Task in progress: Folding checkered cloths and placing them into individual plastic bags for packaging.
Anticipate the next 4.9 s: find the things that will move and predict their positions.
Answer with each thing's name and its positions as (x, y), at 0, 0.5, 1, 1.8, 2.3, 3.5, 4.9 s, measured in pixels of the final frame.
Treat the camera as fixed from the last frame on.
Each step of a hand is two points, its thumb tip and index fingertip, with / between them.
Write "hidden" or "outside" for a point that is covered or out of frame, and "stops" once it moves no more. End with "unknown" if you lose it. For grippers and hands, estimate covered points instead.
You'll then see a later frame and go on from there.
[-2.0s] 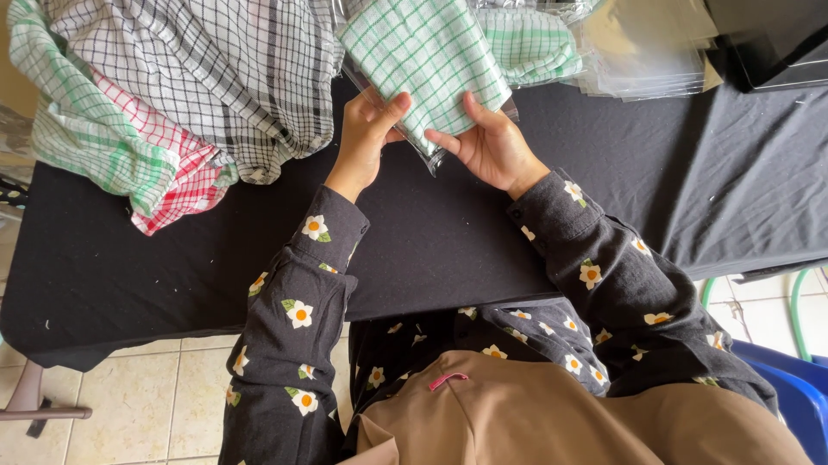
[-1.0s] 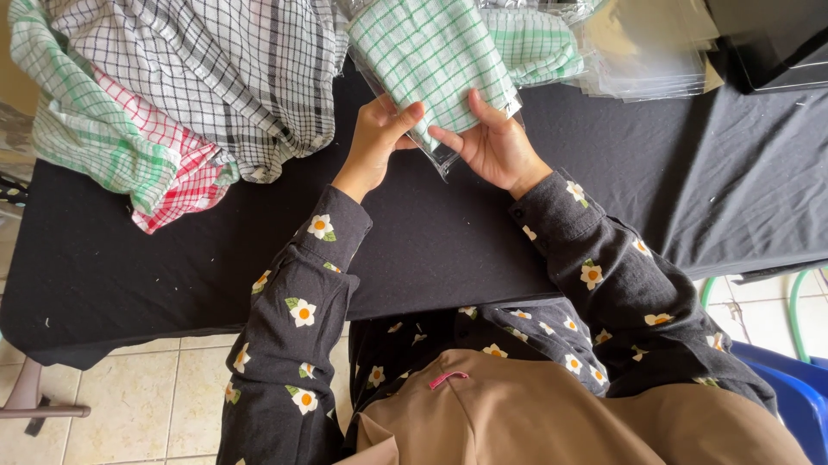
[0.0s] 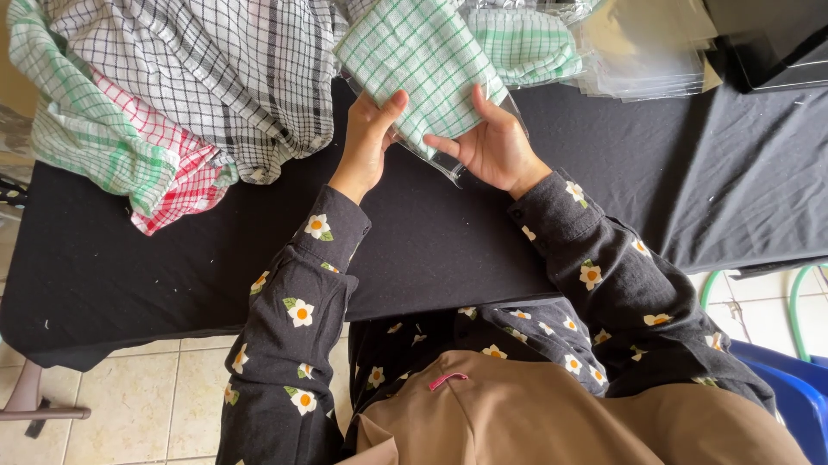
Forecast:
green checkered cloth in clear plastic bag: (419, 71) (416, 70) (358, 71) (491, 54) (528, 53) (535, 49) (535, 49)
black-and-white checkered cloth: (265, 71) (265, 71) (265, 71) (265, 71) (265, 71) (293, 55) (383, 66)
left hand: (404, 95)/(403, 82) (398, 91)/(410, 84) (306, 66)/(322, 48) (364, 95)/(362, 82) (309, 107)/(312, 75) (402, 123)/(407, 112) (189, 92)/(189, 76)
right hand: (476, 85)/(443, 72) (477, 82)/(446, 70) (476, 85)/(464, 88) (553, 53)/(576, 45) (486, 100)/(492, 61) (434, 138)/(422, 104) (544, 45)/(565, 83)

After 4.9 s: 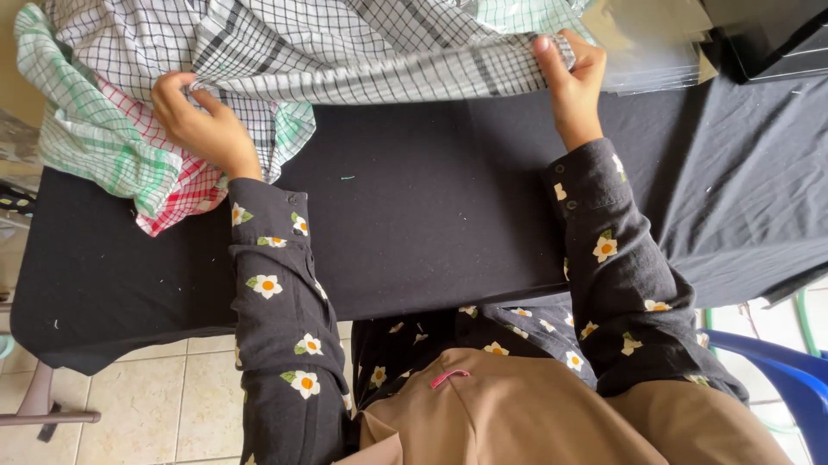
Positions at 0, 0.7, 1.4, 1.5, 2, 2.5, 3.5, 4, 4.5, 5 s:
black-and-white checkered cloth: (375, 58) (414, 102) (386, 125) (389, 124) (380, 127) (321, 187) (345, 173) (375, 128) (404, 56) (419, 105)
left hand: (192, 96)/(191, 80) (269, 157)/(283, 146) (243, 92)/(240, 98) (249, 92)/(245, 92) (205, 93)/(216, 88) (122, 115)/(125, 99) (159, 103)/(163, 87) (192, 94)/(181, 79) (224, 89)/(227, 85) (280, 177)/(280, 164)
right hand: (539, 40)/(562, 77) outside/(654, 17) (530, 111)/(514, 110) (554, 128)/(518, 121) (523, 72)/(524, 74) (457, 217)/(456, 224) (454, 122)/(437, 118) (520, 59)/(535, 54) (613, 66)/(600, 45) (582, 138)/(569, 120)

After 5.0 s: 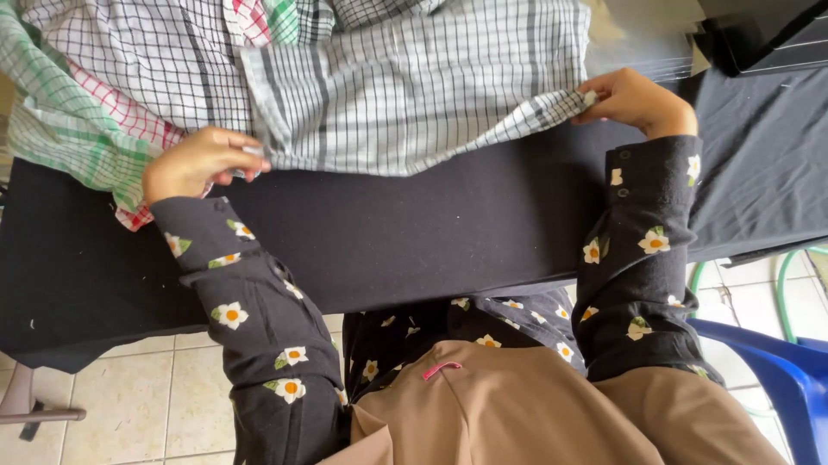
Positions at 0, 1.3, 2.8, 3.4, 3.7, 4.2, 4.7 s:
black-and-white checkered cloth: (414, 90) (409, 102) (415, 100) (413, 105) (413, 105) (414, 77) (419, 74)
left hand: (269, 167)/(268, 153) (270, 91)/(210, 35) (259, 163)/(251, 104) (264, 159)/(239, 164) (277, 167)/(241, 155) (242, 105)/(223, 73) (240, 132)/(252, 102)
right hand: (577, 128)/(564, 110) (572, 57)/(578, 24) (546, 116)/(562, 127) (572, 150)/(596, 147) (561, 138)/(597, 141) (605, 52)/(631, 20) (602, 71)/(606, 38)

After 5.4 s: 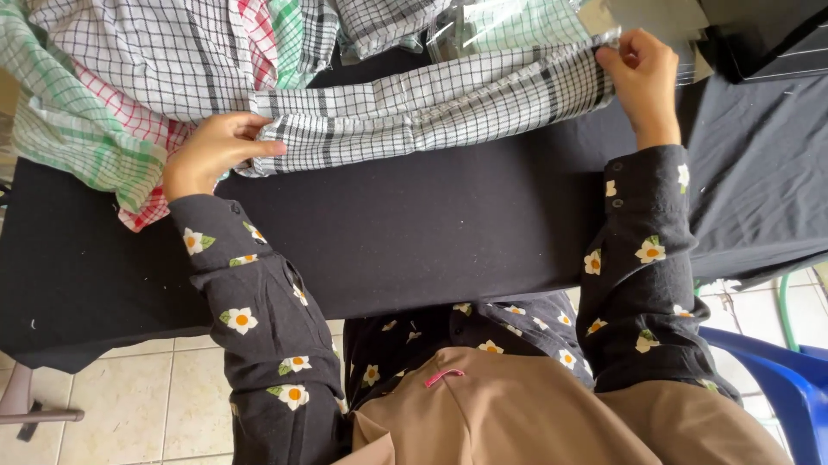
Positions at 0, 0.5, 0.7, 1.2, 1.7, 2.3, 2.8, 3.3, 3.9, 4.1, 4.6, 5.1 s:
black-and-white checkered cloth: (427, 110) (414, 104) (417, 108) (424, 131) (426, 128) (413, 130) (466, 112) (467, 122) (472, 120) (476, 105) (452, 97) (450, 116)
left hand: (286, 148)/(265, 121) (250, 100)/(245, 94) (257, 111)/(254, 120) (284, 123)/(252, 125) (283, 131)/(263, 136) (286, 78)/(266, 54) (413, 134)/(444, 79) (365, 169)/(390, 110) (378, 139)/(352, 83) (396, 109)/(380, 46) (455, 132)/(460, 98) (469, 168)/(479, 120)
right hand: (602, 54)/(615, 65) (577, 47)/(583, 49) (585, 54)/(591, 55) (565, 103)/(588, 104) (566, 103)/(603, 116) (492, 73)/(492, 77) (453, 101)/(473, 85) (458, 131)/(445, 102) (397, 192)/(418, 100) (405, 171)/(415, 98) (463, 107)/(431, 100) (541, 77)/(459, 74)

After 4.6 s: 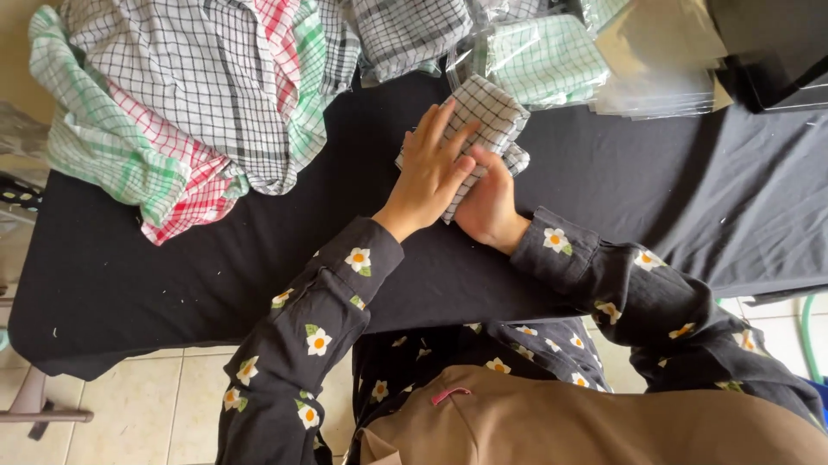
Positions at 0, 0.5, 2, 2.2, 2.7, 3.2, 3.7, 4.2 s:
black-and-white checkered cloth: (472, 133) (469, 151) (473, 180) stops
clear plastic bag: hidden hidden (569, 58) (452, 55) (394, 96) (375, 99) (460, 162) (518, 75)
left hand: (472, 160)/(478, 126) (485, 194)/(496, 147) (436, 146)/(423, 96) (373, 120)/(370, 63) (355, 94)/(352, 94) (374, 102)/(338, 95) (485, 206)/(474, 202) (482, 178)/(470, 169)
right hand: (481, 135)/(449, 126) (560, 110)/(478, 103) (547, 92)/(572, 62) (493, 129)/(481, 106) (494, 121)/(473, 108) (477, 133)/(466, 120) (471, 195)/(471, 206) (529, 91)/(525, 109)

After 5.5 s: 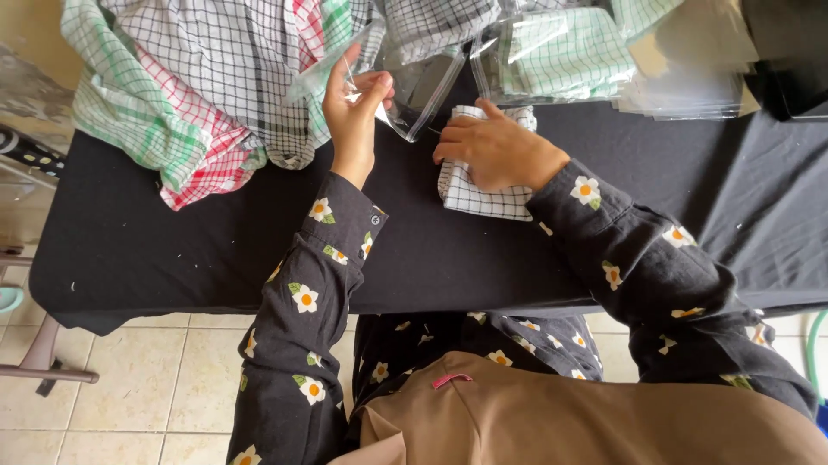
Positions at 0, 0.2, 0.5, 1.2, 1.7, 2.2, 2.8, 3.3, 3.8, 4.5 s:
black-and-white checkered cloth: (486, 164) (491, 164) (497, 88) (482, 108) (479, 189) (472, 176) (498, 104) (500, 100) (488, 120) (480, 135)
clear plastic bag: (395, 75) (396, 75) (375, 64) (377, 71) (411, 82) (420, 69) (396, 64) (402, 65) (415, 70) (427, 78)
left hand: (387, 76)/(360, 47) (387, 77)/(357, 47) (384, 68)/(372, 67) (379, 72)/(375, 69) (402, 90)/(396, 92) (421, 107)/(409, 108) (408, 83)/(414, 51) (390, 78)/(410, 45) (407, 89)/(422, 53) (439, 119)/(442, 70)
right hand: (475, 166)/(436, 165) (477, 167)/(458, 149) (519, 80)/(523, 69) (509, 75)/(482, 83) (477, 155)/(458, 170) (467, 139)/(450, 146) (521, 67)/(511, 76) (526, 65)/(509, 68) (507, 85)/(491, 88) (484, 81)/(474, 102)

